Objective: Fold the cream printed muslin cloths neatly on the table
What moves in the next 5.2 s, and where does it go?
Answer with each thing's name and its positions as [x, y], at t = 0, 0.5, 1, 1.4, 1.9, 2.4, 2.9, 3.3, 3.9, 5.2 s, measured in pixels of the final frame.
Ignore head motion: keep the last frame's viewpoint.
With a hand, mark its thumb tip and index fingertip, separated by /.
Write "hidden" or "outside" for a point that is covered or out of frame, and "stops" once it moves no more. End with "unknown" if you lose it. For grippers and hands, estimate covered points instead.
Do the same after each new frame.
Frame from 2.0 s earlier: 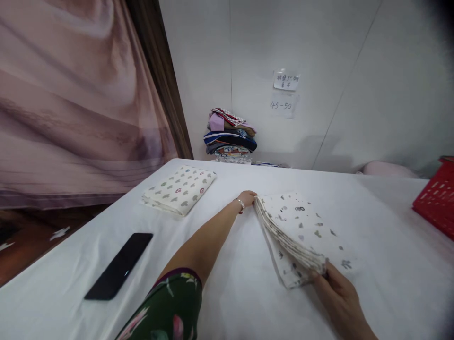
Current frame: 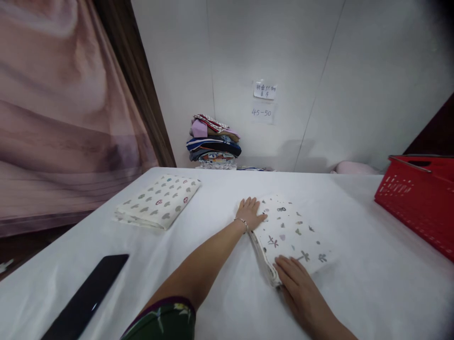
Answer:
cream leaf-print muslin cloth: [288, 231] [284, 240] [284, 240] [284, 240] [284, 240] [283, 240] [288, 239] [290, 239] [276, 251] [251, 268]
right hand: [286, 284]/[274, 268] [268, 207]/[270, 195] [277, 211]/[278, 201] unknown

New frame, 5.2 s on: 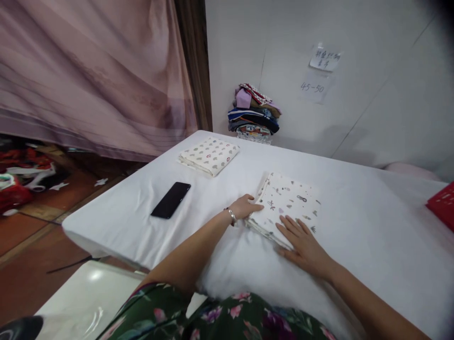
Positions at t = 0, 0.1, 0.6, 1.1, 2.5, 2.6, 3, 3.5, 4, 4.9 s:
left hand: [263, 208]/[254, 201] [263, 204]/[255, 201] [252, 212]/[252, 203] [250, 219]/[254, 208] [251, 219]/[253, 209] [250, 219]/[252, 209] [257, 223]/[248, 222] [249, 221]/[243, 222] [254, 219]/[245, 219] [253, 224]/[245, 222]
right hand: [282, 251]/[276, 226] [283, 249]/[276, 226] [258, 226]/[256, 216] [258, 227]/[257, 222] [264, 222]/[263, 224] [265, 221]/[265, 223] [266, 220]/[267, 223] [264, 224]/[263, 225] [256, 229]/[259, 227] [263, 224]/[265, 225]

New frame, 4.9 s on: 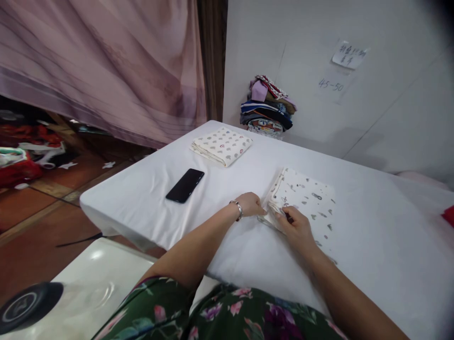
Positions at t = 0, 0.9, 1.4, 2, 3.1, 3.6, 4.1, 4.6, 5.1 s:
cream leaf-print muslin cloth: [304, 202] [304, 201] [305, 202] [304, 203] [303, 203] [298, 210] stops
right hand: [279, 215]/[280, 217] [285, 211]/[285, 214] [278, 218]/[279, 218] [282, 214]/[286, 219] [274, 226]/[267, 221] [290, 176]/[284, 175] [288, 180]/[284, 178] [284, 176]/[281, 176] [284, 183]/[277, 182]

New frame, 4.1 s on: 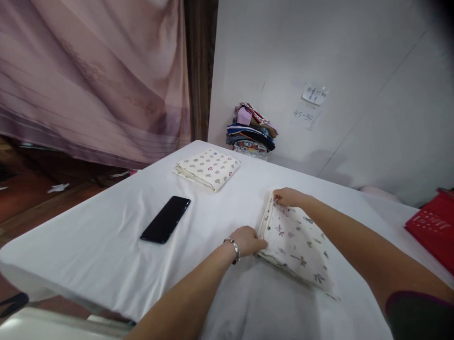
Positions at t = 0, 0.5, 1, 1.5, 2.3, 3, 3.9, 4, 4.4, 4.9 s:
left hand: [265, 245]/[256, 251] [266, 245]/[255, 251] [262, 242]/[255, 251] [261, 243]/[255, 251] [262, 241]/[254, 250] [263, 237]/[260, 238] stops
right hand: [280, 204]/[276, 202] [276, 200]/[273, 200] [278, 208]/[270, 207] [280, 221]/[269, 218] [273, 217]/[270, 218] [282, 193]/[278, 192] [276, 191]/[278, 195] [276, 190]/[277, 194] [272, 188]/[273, 192] unknown

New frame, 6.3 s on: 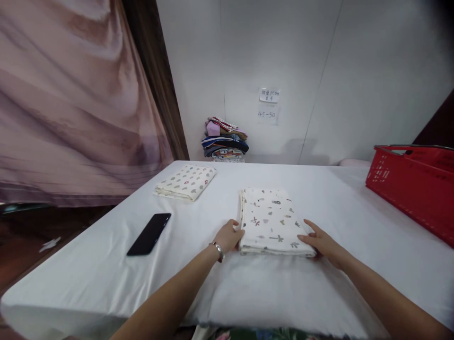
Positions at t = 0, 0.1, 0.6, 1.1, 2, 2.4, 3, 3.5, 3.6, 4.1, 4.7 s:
left hand: [244, 232]/[239, 227] [243, 232]/[239, 227] [244, 192]/[236, 192] [244, 193]/[242, 193] [245, 194]/[241, 190] [243, 205]/[240, 208] [243, 217]/[245, 220] [244, 219]/[246, 220] stops
right hand: [299, 232]/[305, 219] [299, 232]/[305, 218] [287, 196]/[292, 192] [284, 192]/[286, 188] [282, 201]/[280, 193] [273, 222]/[269, 226] [248, 217]/[250, 221] stops

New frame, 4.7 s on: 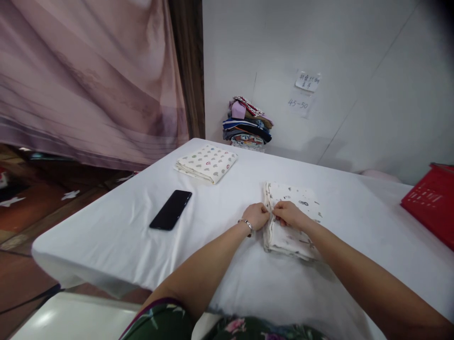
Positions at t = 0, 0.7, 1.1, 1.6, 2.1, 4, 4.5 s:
left hand: [267, 215]/[267, 215] [266, 212]/[265, 214] [266, 214]/[264, 215] [270, 207]/[268, 210] unknown
right hand: [274, 214]/[276, 216] [275, 214]/[276, 216] [274, 216]/[274, 218] [275, 212]/[278, 215] [274, 212]/[278, 215] [271, 226]/[267, 225] [291, 251]/[281, 246]

